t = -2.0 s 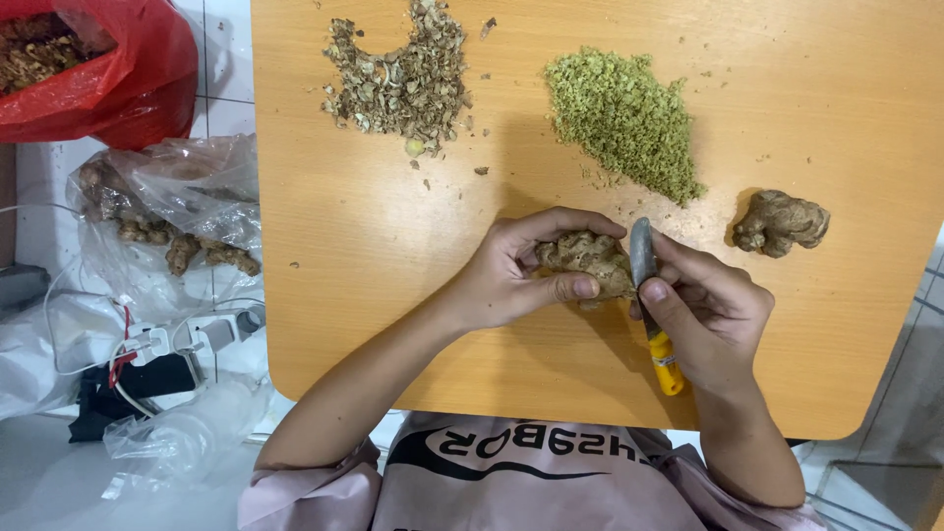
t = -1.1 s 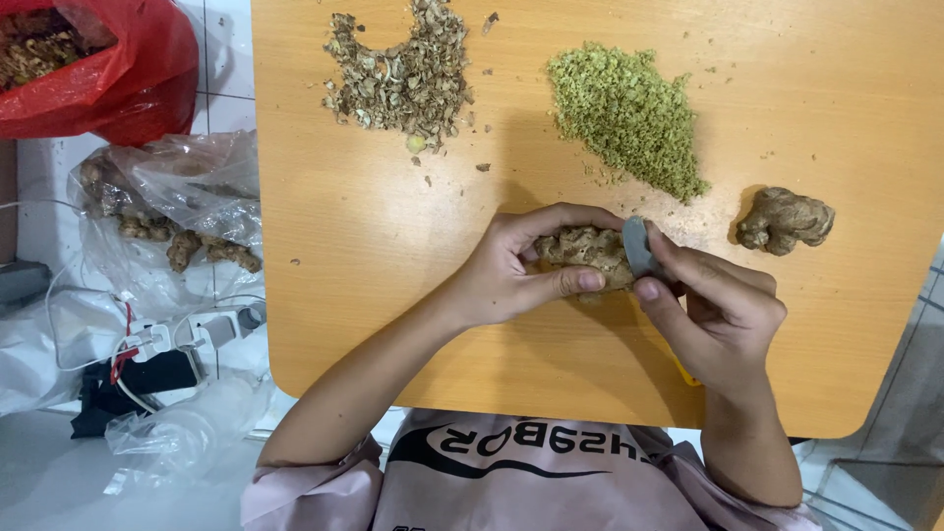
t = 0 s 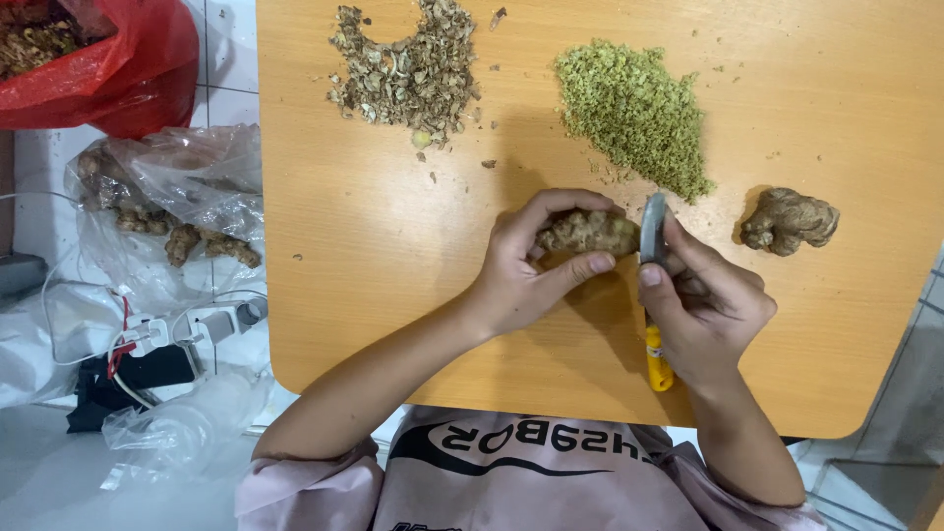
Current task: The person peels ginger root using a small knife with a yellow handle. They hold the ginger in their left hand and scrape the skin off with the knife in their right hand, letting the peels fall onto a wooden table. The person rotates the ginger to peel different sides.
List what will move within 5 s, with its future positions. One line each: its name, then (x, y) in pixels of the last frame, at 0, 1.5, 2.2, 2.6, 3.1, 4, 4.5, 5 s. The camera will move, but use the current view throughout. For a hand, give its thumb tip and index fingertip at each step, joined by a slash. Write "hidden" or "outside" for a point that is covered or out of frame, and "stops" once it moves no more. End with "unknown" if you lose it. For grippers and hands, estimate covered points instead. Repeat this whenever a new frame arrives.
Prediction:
small knife with yellow handle: (652, 299) (534, 159) (516, 153) (520, 163) (659, 170) (676, 302) (668, 304) (664, 300)
partly peeled ginger root: (590, 235) (560, 313) (573, 303) (569, 305) (576, 270) (585, 257) (591, 260) (590, 263)
left hand: (614, 264)/(598, 201) (551, 309)/(605, 285) (563, 302)/(617, 273) (559, 302)/(616, 269) (566, 255)/(618, 221) (606, 277)/(611, 210) (608, 286)/(616, 222) (610, 298)/(622, 233)
right hand: (648, 267)/(668, 219) (480, 91)/(439, 21) (439, 74)/(454, 75) (424, 109)/(455, 97) (663, 51)/(644, 75) (668, 263)/(677, 201) (649, 279)/(667, 222) (640, 267)/(644, 216)

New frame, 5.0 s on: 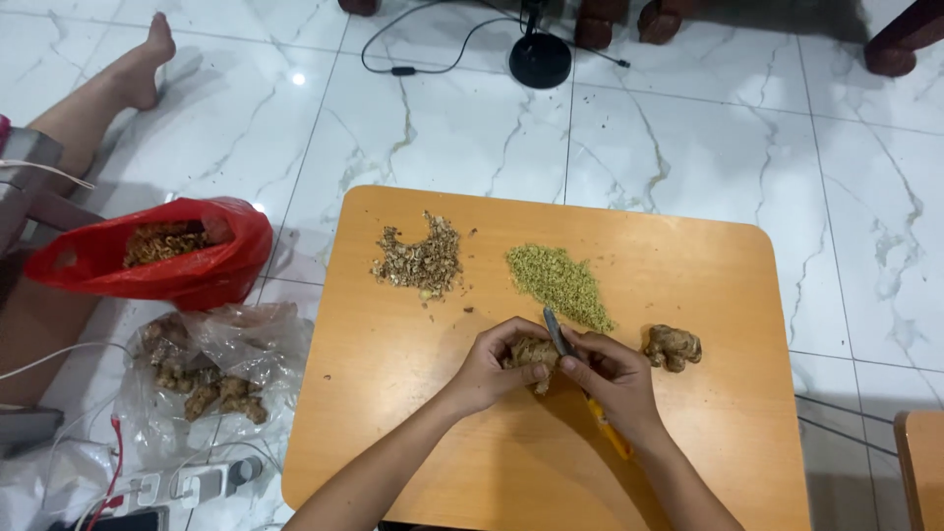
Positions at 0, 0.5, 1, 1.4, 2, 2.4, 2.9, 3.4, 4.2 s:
small knife with yellow handle: (584, 389) (584, 385) (590, 368) (509, 305) (583, 347) (504, 281) (469, 281) (511, 289) (574, 360)
partly peeled ginger root: (533, 358) (528, 349) (538, 359) (558, 401) (529, 348) (548, 420) (547, 410) (549, 404) (520, 334)
left hand: (546, 374)/(548, 343) (544, 365)/(547, 335) (560, 379)/(560, 345) (564, 426)/(578, 395) (538, 361)/(550, 329) (549, 445)/(573, 418) (551, 426)/(574, 398) (552, 418)/(575, 388) (527, 350)/(524, 305)
right hand: (565, 367)/(561, 338) (558, 357)/(558, 326) (574, 330)/(573, 303) (465, 283)/(457, 250) (562, 322)/(556, 275) (466, 254)/(459, 228) (436, 262)/(421, 233) (478, 270)/(475, 233) (567, 335)/(561, 313)

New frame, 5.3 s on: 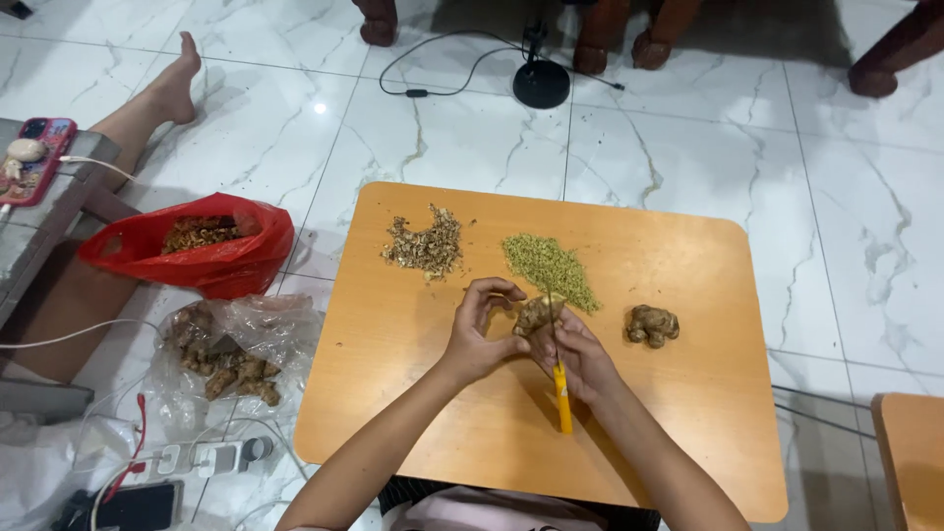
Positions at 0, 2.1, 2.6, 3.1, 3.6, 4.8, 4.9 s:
partly peeled ginger root: (537, 314) (533, 326) (516, 316) (515, 322) (519, 317) (515, 329) (515, 330)
left hand: (538, 345)/(513, 291) (502, 307)/(486, 277) (522, 330)/(519, 303) (526, 340)/(523, 303) (511, 320)/(511, 292) (522, 336)/(520, 304) (523, 338)/(522, 306)
right hand: (556, 330)/(545, 310) (554, 345)/(538, 322) (540, 340)/(535, 312) (557, 329)/(556, 295) (553, 331)/(552, 299) (548, 336)/(541, 308) (546, 337)/(541, 309)

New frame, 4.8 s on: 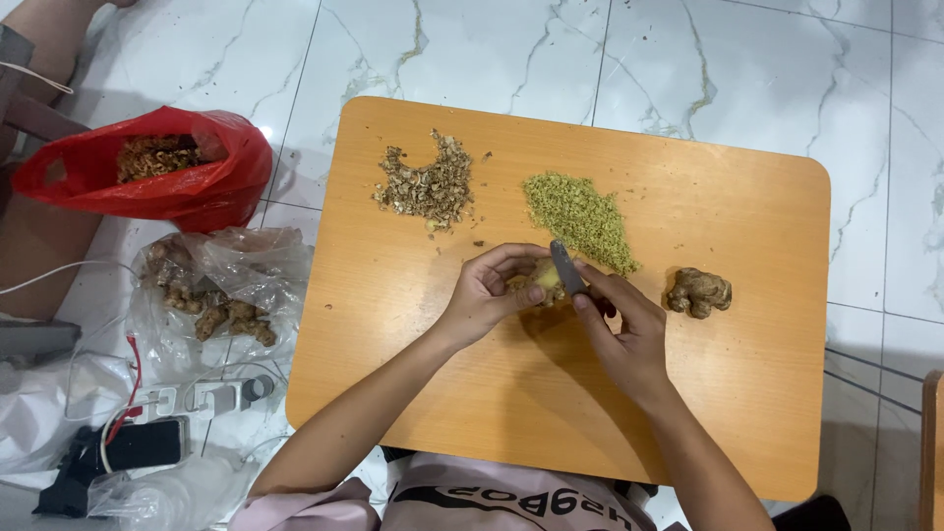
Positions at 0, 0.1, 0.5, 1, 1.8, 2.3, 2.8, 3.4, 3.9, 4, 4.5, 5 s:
small knife with yellow handle: (593, 314) (594, 314) (591, 312) (586, 311) (593, 312) (582, 309) (587, 314) (587, 314) (590, 324) (590, 325) (625, 313) (508, 218)
partly peeled ginger root: (538, 282) (539, 283) (535, 291) (528, 289) (528, 292) (527, 294) (530, 300) (533, 298) (534, 297) (534, 298) (552, 303) (556, 318)
left hand: (548, 292)/(546, 250) (548, 294)/(548, 253) (543, 297)/(545, 261) (553, 320)/(550, 265) (549, 323)/(549, 268) (554, 328)/(551, 270) (556, 332)/(556, 275) (561, 331)/(560, 279) (563, 330)/(562, 279) (565, 330)/(563, 278) (573, 335)/(578, 278) (570, 355)/(581, 305)
right hand: (581, 295)/(577, 262) (579, 296)/(576, 263) (576, 302)/(571, 271) (572, 302)/(565, 273) (575, 306)/(564, 282) (569, 302)/(562, 280) (568, 298)/(563, 288) (566, 302)/(566, 292) (570, 302)/(570, 296) (572, 302)/(573, 297) (612, 259)/(611, 247) (460, 204)/(462, 175)

